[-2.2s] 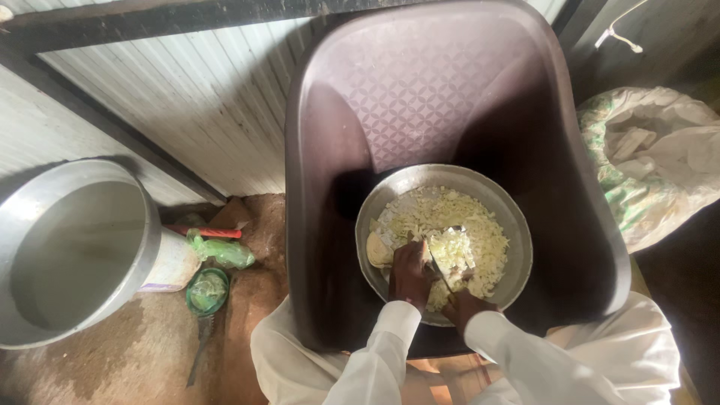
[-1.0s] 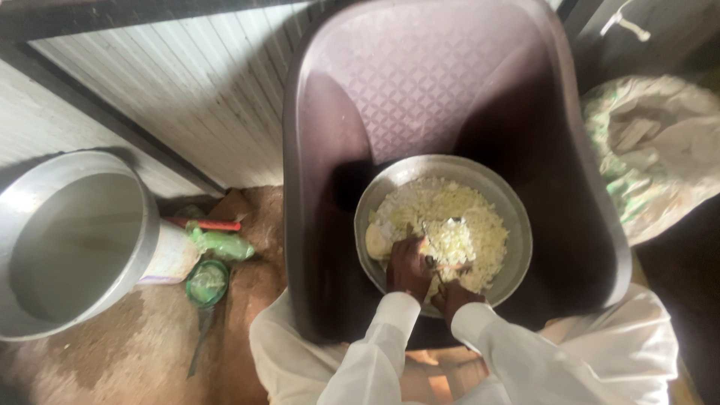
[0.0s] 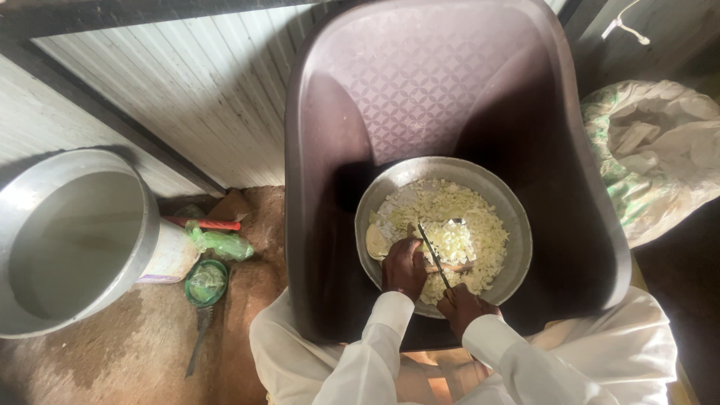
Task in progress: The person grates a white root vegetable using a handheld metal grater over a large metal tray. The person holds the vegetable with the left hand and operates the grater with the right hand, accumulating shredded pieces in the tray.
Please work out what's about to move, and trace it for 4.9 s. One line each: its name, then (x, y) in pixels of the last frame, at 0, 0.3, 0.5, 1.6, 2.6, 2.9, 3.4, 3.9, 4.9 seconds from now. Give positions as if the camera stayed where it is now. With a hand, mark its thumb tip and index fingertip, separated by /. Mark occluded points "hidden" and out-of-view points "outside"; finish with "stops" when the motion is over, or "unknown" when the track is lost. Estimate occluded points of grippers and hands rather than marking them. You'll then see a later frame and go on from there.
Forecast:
kitchen knife with dark blade: (443, 277) (443, 275) (440, 273) (446, 278) (459, 291) (446, 278) (439, 273) stops
right hand: (439, 301)/(451, 297) (438, 299)/(450, 297) (436, 297)/(448, 293) (445, 302)/(453, 305) (459, 313)/(466, 311) (444, 301)/(451, 304) (436, 300)/(446, 301) (437, 296)/(448, 289) (434, 292)/(446, 293)

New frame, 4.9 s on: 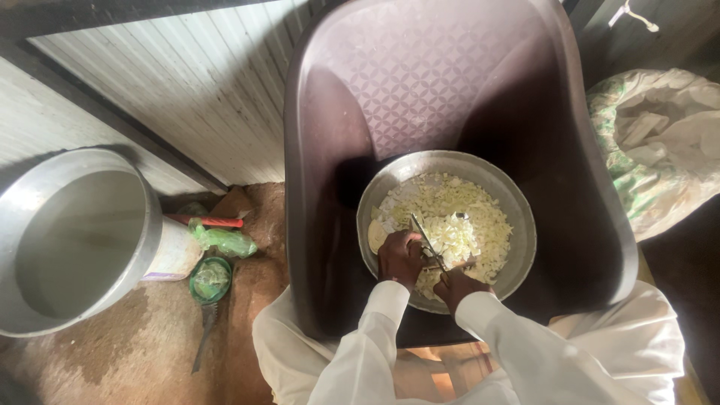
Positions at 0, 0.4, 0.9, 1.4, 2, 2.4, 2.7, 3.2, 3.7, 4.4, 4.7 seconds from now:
kitchen knife with dark blade: (440, 263) (449, 272) (451, 270) (446, 267) (450, 271) (446, 270) (449, 274) (454, 268) (461, 273) (456, 270) (447, 267)
left hand: (414, 243)/(417, 237) (415, 241)/(418, 235) (418, 242)/(422, 237) (417, 243)/(421, 238) (415, 249)/(421, 237) (417, 248)/(422, 240) (414, 248)/(421, 238) (413, 244)/(414, 227) (414, 239)/(422, 220) stops
right hand: (437, 285)/(448, 287) (448, 296)/(457, 298) (449, 295)/(456, 295) (446, 296)/(456, 294) (448, 292)/(455, 295) (443, 295)/(452, 300) (450, 299)/(463, 294) (451, 290)/(458, 293) (459, 299)/(463, 306) (451, 293)/(457, 302) (440, 287)/(442, 296)

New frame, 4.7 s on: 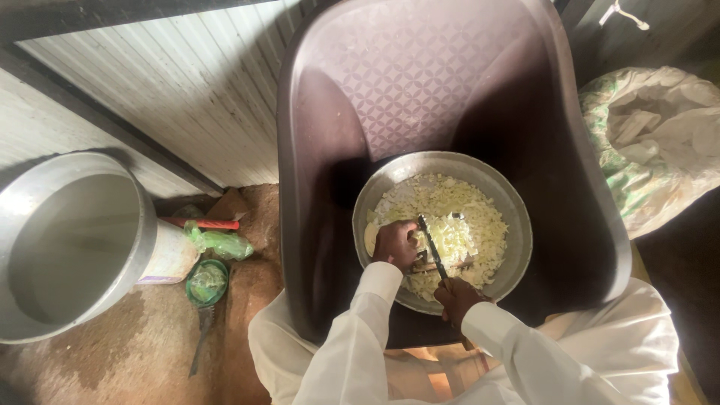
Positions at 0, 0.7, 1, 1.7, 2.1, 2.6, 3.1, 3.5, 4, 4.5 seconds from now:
kitchen knife with dark blade: (441, 268) (435, 271) (448, 273) (438, 267) (438, 274) (446, 272) (443, 272) (440, 270) (451, 286) (440, 274)
left hand: (416, 237)/(417, 224) (412, 239)/(416, 233) (412, 239)/(415, 231) (414, 243)/(417, 238) (411, 243)/(416, 238) (421, 254)/(413, 236) (410, 246)/(416, 238) (412, 247)/(417, 241) (412, 242)/(415, 242) (410, 240)/(411, 238)
right hand: (433, 289)/(436, 297) (432, 292)/(443, 291) (447, 297)/(455, 300) (434, 288)/(438, 295) (436, 299)/(446, 299) (444, 295)/(450, 298) (439, 294)/(444, 300) (436, 292)/(439, 296) (452, 310)/(460, 307) (437, 295)/(440, 303)

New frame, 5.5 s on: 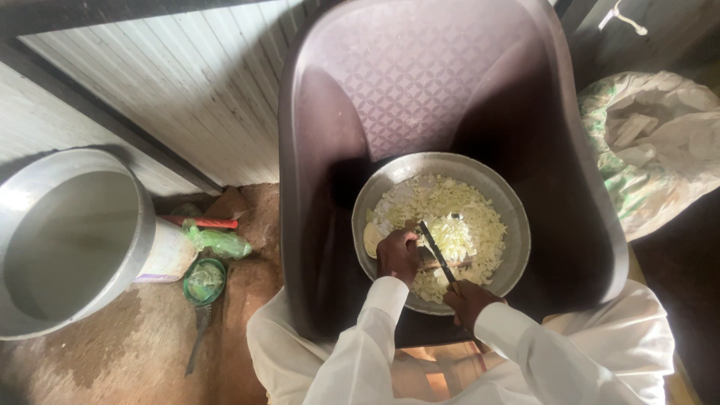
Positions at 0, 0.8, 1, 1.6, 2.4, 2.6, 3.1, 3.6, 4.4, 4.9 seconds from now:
kitchen knife with dark blade: (448, 273) (442, 277) (451, 282) (530, 280) (540, 303) (530, 297) (462, 255) (471, 261) (476, 278) (484, 269)
left hand: (412, 239)/(416, 235) (411, 244)/(413, 243) (414, 245)/(414, 238) (490, 268)/(465, 198) (489, 227)/(485, 215) (476, 220)/(473, 212) (441, 217)/(444, 200) (448, 209)/(445, 203) stops
right hand: (446, 294)/(449, 299) (438, 302)/(448, 298) (454, 307)/(457, 310) (530, 315)/(528, 324) (539, 333)/(536, 335) (529, 326)/(528, 328) (458, 277)/(457, 285) (468, 282)/(469, 289) (474, 301)/(476, 302) (482, 293)/(480, 297)

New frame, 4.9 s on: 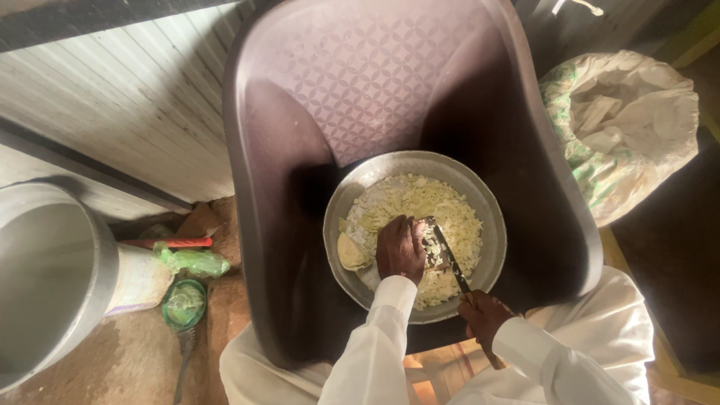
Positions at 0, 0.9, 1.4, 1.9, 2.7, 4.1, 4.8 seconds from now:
kitchen knife with dark blade: (460, 278) (426, 280) (427, 274) (425, 275) (433, 289) (415, 289) (439, 289)
left hand: (417, 224)/(412, 217) (413, 220)/(391, 204) (408, 219)/(380, 203) (403, 219)/(375, 203) (403, 220)/(373, 203) (388, 220)/(360, 204) (400, 219)/(379, 198)
right hand: (460, 304)/(459, 307) (423, 301)/(432, 303) (422, 290)/(429, 300) (424, 293)/(429, 304) (432, 308)/(441, 306) (408, 302)/(420, 301) (449, 317)/(453, 317)

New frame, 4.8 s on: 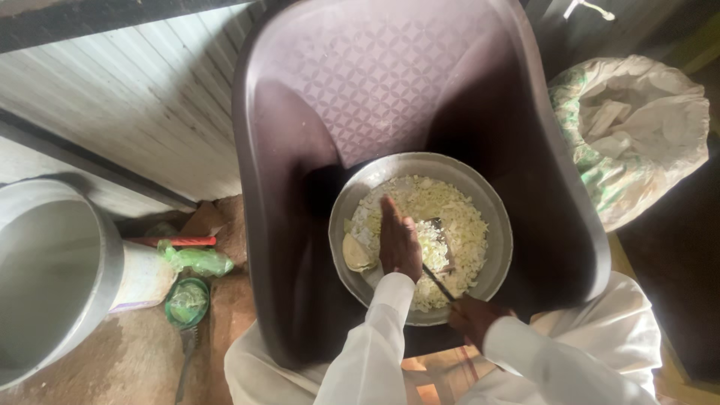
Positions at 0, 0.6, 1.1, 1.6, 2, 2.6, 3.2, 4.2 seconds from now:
kitchen knife with dark blade: (443, 289) (437, 271) (438, 273) (445, 269) (447, 276) (443, 270) (457, 272) (471, 310)
left hand: (406, 219)/(384, 198) (397, 216)/(374, 196) (401, 217)/(376, 199) (401, 218)/(377, 198) (390, 218)/(370, 201) (349, 242)/(334, 215) (376, 251)/(368, 222) (466, 231)/(471, 229)
right hand: (452, 317)/(456, 317) (438, 294)/(443, 297) (442, 299)/(449, 304) (447, 297)/(455, 300) (449, 302)/(459, 311) (447, 297)/(454, 300) (462, 300)/(466, 299) (484, 352)/(492, 344)

